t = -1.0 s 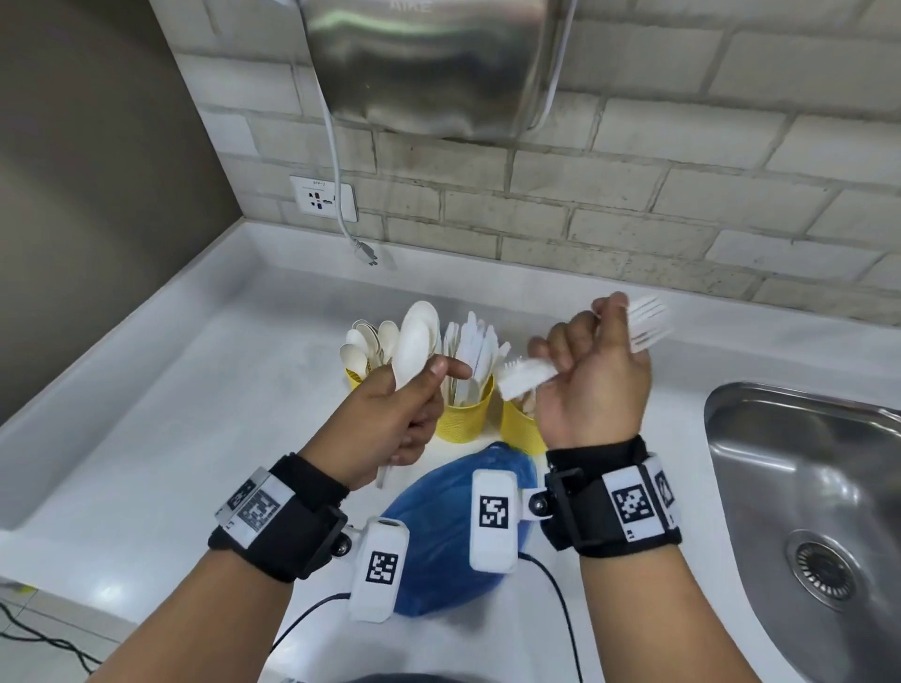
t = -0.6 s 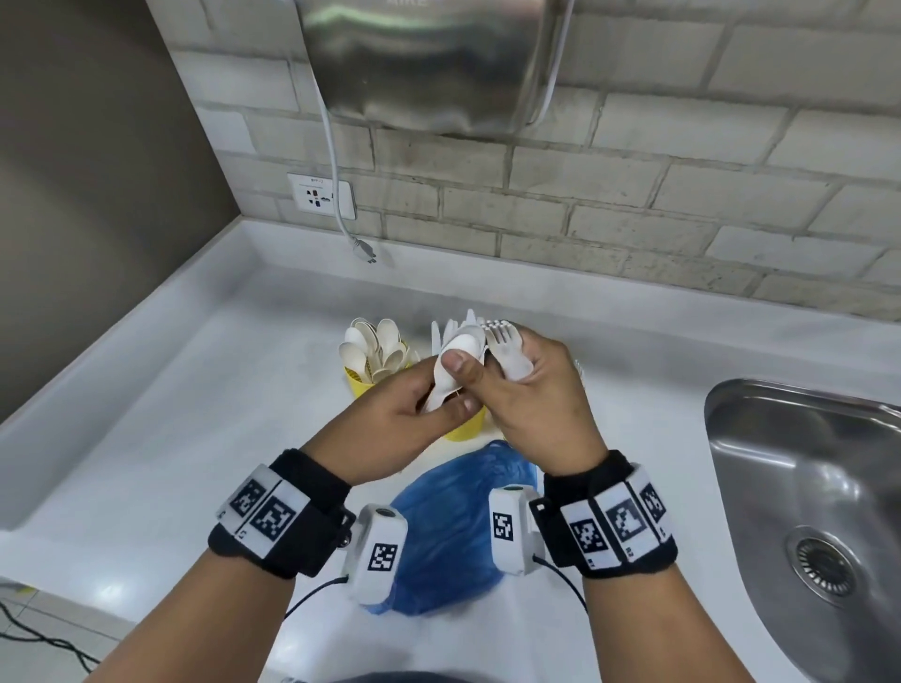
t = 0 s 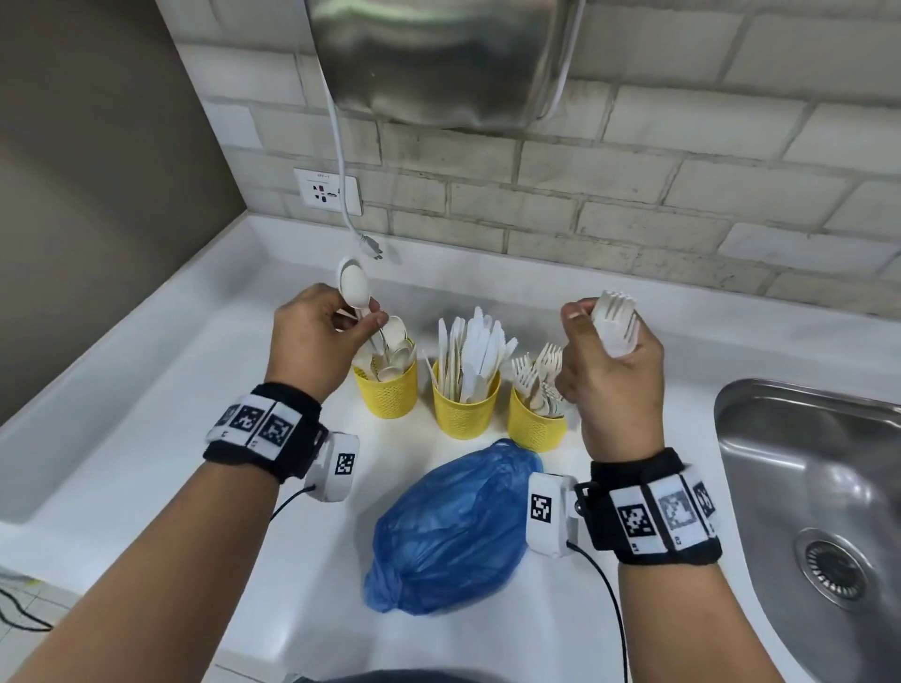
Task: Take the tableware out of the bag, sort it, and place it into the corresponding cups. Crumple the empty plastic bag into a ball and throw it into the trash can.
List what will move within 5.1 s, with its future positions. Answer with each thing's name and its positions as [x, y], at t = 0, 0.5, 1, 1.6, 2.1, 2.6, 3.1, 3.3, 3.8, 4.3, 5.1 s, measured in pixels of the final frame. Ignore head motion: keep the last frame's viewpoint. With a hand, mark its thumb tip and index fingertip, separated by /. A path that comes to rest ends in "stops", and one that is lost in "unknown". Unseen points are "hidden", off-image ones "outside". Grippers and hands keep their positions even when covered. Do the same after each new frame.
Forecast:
bunch of white plastic forks: [610, 342] [629, 350] [626, 359] [568, 357] hidden hidden hidden hidden hidden hidden hidden
blue plastic bag: [450, 528] [450, 528] [450, 528] [450, 528] [450, 528] [450, 528] [457, 581] [446, 636] [398, 642] outside hidden
left hand: [381, 315]/[373, 308] [417, 331]/[401, 279] [521, 418]/[525, 406] [523, 433]/[537, 413] [526, 435]/[535, 412] [497, 457]/[496, 445] [414, 518]/[408, 517] [433, 512]/[422, 525] [392, 467]/[399, 463] [361, 479]/[370, 491] [160, 625]/[186, 642]
right hand: [570, 309]/[574, 321] [600, 313]/[601, 328] [603, 317]/[612, 347] [546, 336]/[547, 336] [545, 338]/[544, 334] [565, 352]/[556, 336] [501, 441]/[496, 414] [469, 514]/[463, 441] [521, 486]/[500, 442] [360, 487]/[381, 390] [352, 531]/[325, 512]

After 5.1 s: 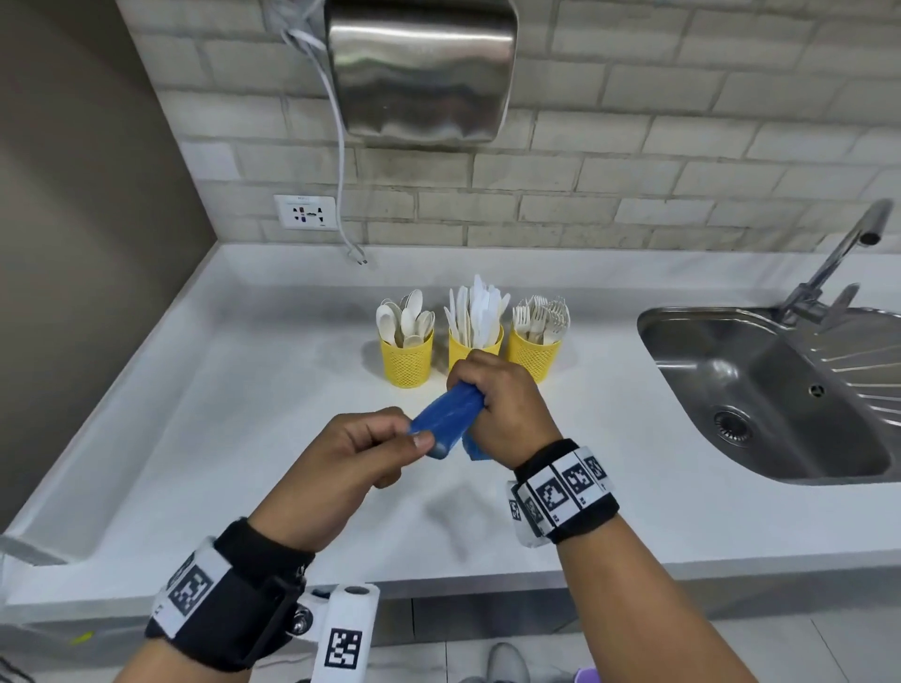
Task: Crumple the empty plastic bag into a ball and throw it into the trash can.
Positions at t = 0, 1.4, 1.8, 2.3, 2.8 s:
blue plastic bag: [455, 418] [411, 375] [370, 369] [388, 352] [429, 366]
left hand: [424, 437]/[428, 461] [404, 372]/[426, 364] [325, 354]/[350, 339] [384, 358]/[400, 350] [428, 388]/[437, 382]
right hand: [474, 410]/[452, 402] [400, 393]/[396, 385] [406, 393]/[393, 389] [408, 377]/[413, 398] [435, 328]/[421, 363]

